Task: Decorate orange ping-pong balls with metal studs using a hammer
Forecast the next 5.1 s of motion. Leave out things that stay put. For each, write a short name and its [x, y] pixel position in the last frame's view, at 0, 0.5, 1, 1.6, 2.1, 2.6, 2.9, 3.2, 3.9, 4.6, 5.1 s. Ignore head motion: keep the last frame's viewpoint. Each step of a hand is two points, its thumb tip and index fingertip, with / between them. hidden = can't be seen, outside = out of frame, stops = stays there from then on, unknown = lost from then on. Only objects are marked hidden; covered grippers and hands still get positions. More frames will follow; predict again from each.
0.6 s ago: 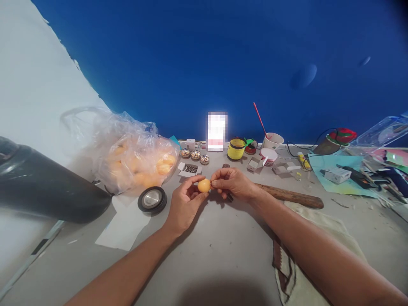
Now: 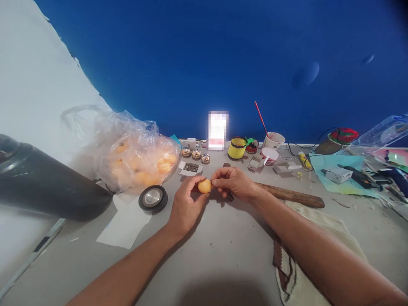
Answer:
claw hammer with wooden handle: [275, 191] [275, 191] [275, 191] [275, 191] [275, 191] [275, 191] [275, 191] [275, 191] [275, 191] [267, 184] [264, 182]
small metal stud: [212, 181] [211, 183] [212, 185] [211, 184] [208, 188] [207, 188] [207, 189] [206, 188] [203, 185] [205, 188] [205, 188]
left hand: [208, 193]/[206, 181] [209, 193]/[203, 179] [212, 194]/[202, 183] [207, 192]/[204, 178] [205, 194]/[208, 185] [207, 194]/[211, 187] [206, 194]/[210, 187] [208, 194]/[210, 186] [212, 193]/[205, 181] [209, 195]/[207, 184] [211, 196]/[207, 189]
right hand: [210, 183]/[211, 184] [210, 185]/[211, 185] [211, 187]/[212, 187] [210, 186]/[211, 186] [206, 191]/[210, 191] [208, 191]/[210, 192] [208, 192]/[209, 193] [204, 189]/[212, 189] [209, 175]/[216, 186] [235, 180]/[238, 181] [220, 178]/[225, 179]

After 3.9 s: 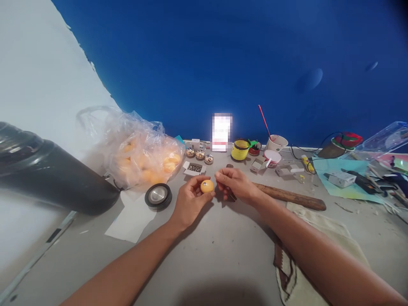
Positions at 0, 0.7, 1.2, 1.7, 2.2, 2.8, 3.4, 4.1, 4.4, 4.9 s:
orange ping-pong ball: [207, 186] [208, 189] [207, 190] [206, 191] [207, 189] [208, 190] [208, 191] [203, 185] [199, 184] [198, 186]
claw hammer with wooden handle: [277, 193] [268, 185] [265, 183] [265, 185] [262, 179] [262, 178] [270, 178] [272, 187] [269, 193] [268, 194]
left hand: [215, 193]/[209, 181] [212, 195]/[210, 184] [213, 195]/[210, 189] [214, 197]/[210, 189] [213, 196]/[210, 186] [213, 198]/[211, 188] [215, 200]/[213, 192] [209, 190]/[204, 180] [205, 187]/[200, 180] [204, 187]/[199, 183]
right hand: [213, 175]/[219, 186] [237, 181]/[240, 182] [223, 178]/[228, 180] [225, 177]/[230, 179] [226, 172]/[231, 175] [226, 171]/[231, 175] [230, 170]/[236, 173] [231, 182]/[233, 178] [230, 184]/[232, 179] [221, 167]/[221, 171]

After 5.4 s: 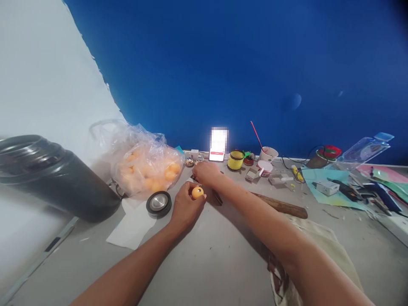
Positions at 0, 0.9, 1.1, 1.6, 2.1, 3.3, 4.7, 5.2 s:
orange ping-pong ball: [198, 193] [195, 189] [200, 191] [206, 192] [205, 193] [207, 195] stops
claw hammer with wooden handle: [263, 201] [263, 201] [263, 201] [263, 201] [263, 201] [263, 201] [250, 175] [262, 189]
small metal stud: [199, 191] [196, 186] [201, 189] [206, 191] stops
small metal stud: hidden [202, 168] [212, 178] [212, 190] [211, 193] stops
left hand: [203, 195]/[199, 190] [200, 193]/[197, 186] [205, 195]/[202, 182] [213, 196]/[206, 186] [214, 197]/[208, 189] [215, 200]/[207, 191] [213, 202]/[210, 189] [215, 204]/[212, 194]
right hand: [200, 175]/[197, 176] [200, 170]/[204, 175] [212, 177]/[214, 180] [213, 192]/[213, 191] [210, 194]/[212, 194] [211, 195]/[214, 195] [228, 176]/[234, 180] [223, 186]/[231, 190]

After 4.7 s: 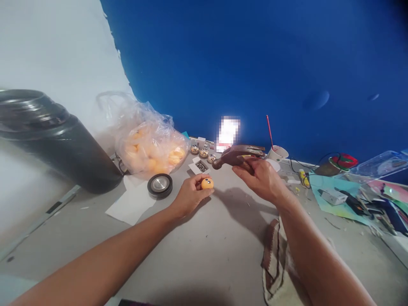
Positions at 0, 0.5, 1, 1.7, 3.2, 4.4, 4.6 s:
claw hammer with wooden handle: [258, 170] [269, 187] [260, 181] [269, 182] [257, 197] stops
small yellow cup with green handle: [244, 153] [244, 153] [244, 153] [244, 153] [242, 154] [216, 158] [210, 159]
right hand: [234, 168]/[240, 174] [227, 177]/[235, 183] [229, 175]/[236, 182] [239, 172]/[245, 178] [236, 155]/[250, 146] [226, 165]/[215, 151] [222, 165]/[205, 153]

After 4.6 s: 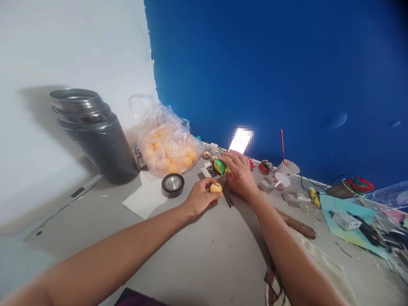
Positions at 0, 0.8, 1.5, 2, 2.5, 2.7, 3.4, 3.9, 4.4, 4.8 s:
small yellow cup with green handle: [224, 165] [219, 166] [229, 161] [242, 165] [245, 164] stops
small metal stud: hidden hidden hidden hidden hidden hidden hidden [215, 170] [230, 191] [232, 187]
right hand: [233, 172]/[218, 159] [221, 169]/[210, 163] [232, 169]/[228, 153] [240, 167]/[246, 163] [243, 166]/[257, 157] [241, 162]/[250, 155] [212, 171]/[210, 174] [217, 170]/[216, 170] [229, 189]/[233, 188] [234, 189]/[232, 186]

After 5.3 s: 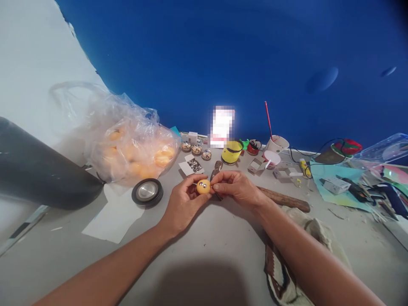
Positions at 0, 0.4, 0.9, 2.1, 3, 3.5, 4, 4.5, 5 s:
claw hammer with wooden handle: [262, 193] [262, 193] [262, 193] [262, 193] [265, 189] [260, 181] [267, 189] [262, 183] [259, 181]
left hand: [212, 194]/[207, 179] [213, 195]/[211, 183] [213, 196]/[211, 183] [217, 199]/[214, 184] [211, 193]/[207, 179] [212, 197]/[207, 183] stops
right hand: [213, 188]/[212, 187] [212, 190]/[212, 189] [211, 190]/[212, 190] [218, 173]/[225, 185] [230, 173]/[233, 179] [226, 177]/[235, 182] [225, 182]/[232, 185] stops

